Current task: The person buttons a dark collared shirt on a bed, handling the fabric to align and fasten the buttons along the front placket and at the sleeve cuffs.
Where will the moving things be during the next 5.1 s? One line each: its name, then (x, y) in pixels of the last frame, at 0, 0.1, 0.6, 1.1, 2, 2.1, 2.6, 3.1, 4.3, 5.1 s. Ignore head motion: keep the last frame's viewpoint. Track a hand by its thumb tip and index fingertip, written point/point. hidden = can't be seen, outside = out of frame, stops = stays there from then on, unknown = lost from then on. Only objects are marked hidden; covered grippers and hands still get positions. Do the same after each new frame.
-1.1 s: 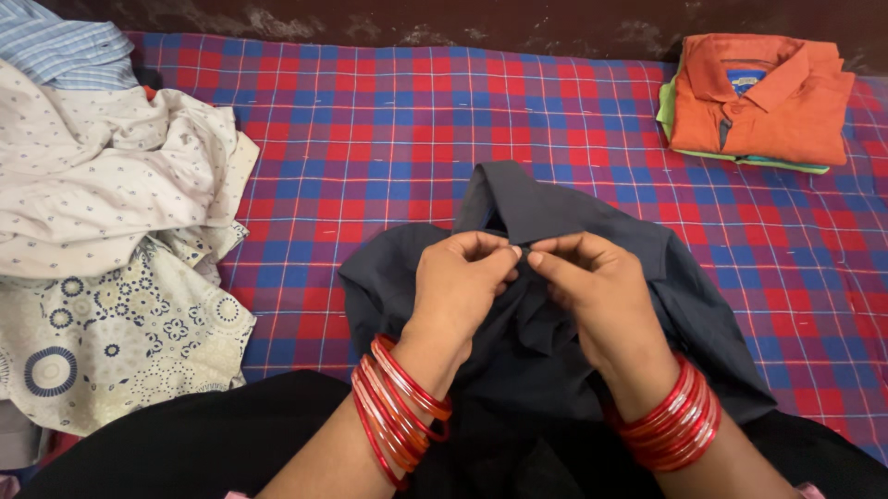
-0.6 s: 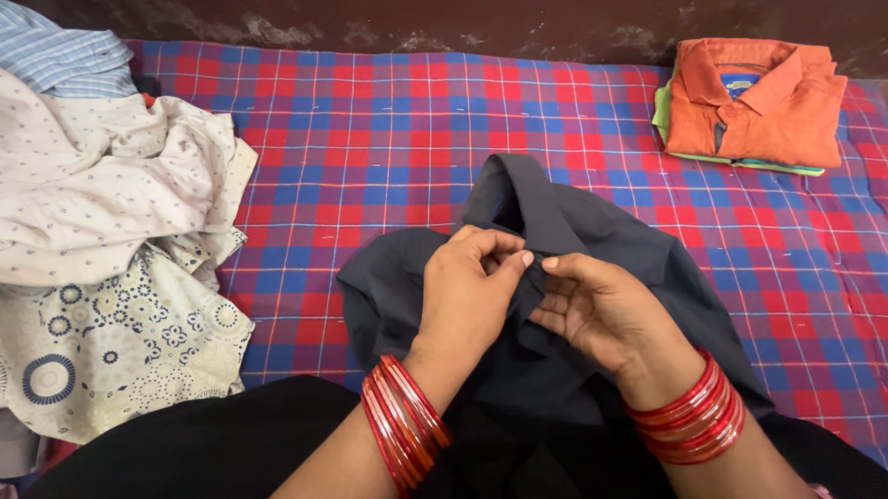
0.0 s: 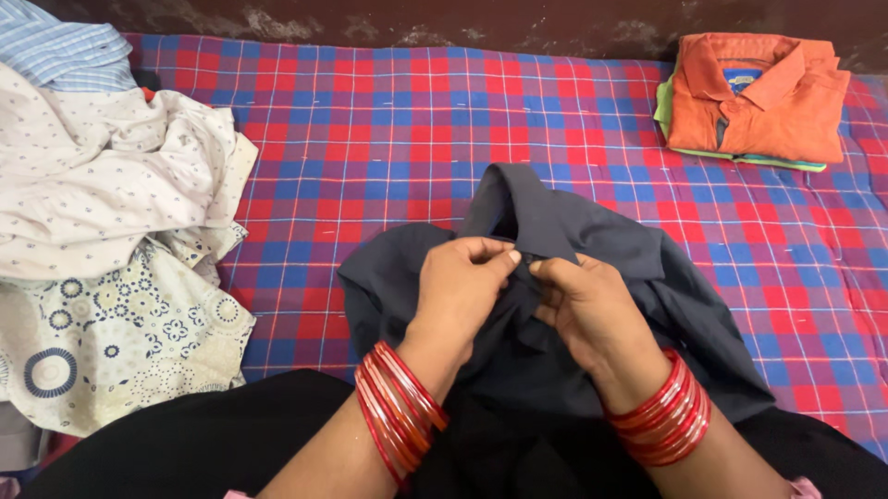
dark grey collared shirt: (534, 322) (534, 321) (531, 323) (530, 321) (553, 315) (554, 313) (539, 313) (548, 313) (529, 315) (532, 319)
left hand: (517, 251)/(517, 249) (515, 249)/(505, 250) (508, 257)/(507, 271) (510, 242)/(506, 243) (513, 313)/(515, 299) (491, 319)/(502, 307) (495, 217)/(464, 210) (548, 249)/(523, 234) (476, 214)/(486, 217) (511, 239)/(503, 245)
right hand: (542, 264)/(532, 262) (538, 257)/(530, 256) (531, 267)/(520, 257) (540, 246)/(534, 239) (614, 217)/(604, 200) (628, 213)/(618, 193) (603, 227)/(579, 211) (607, 227)/(572, 217) (547, 259)/(550, 229) (550, 247)/(552, 232)

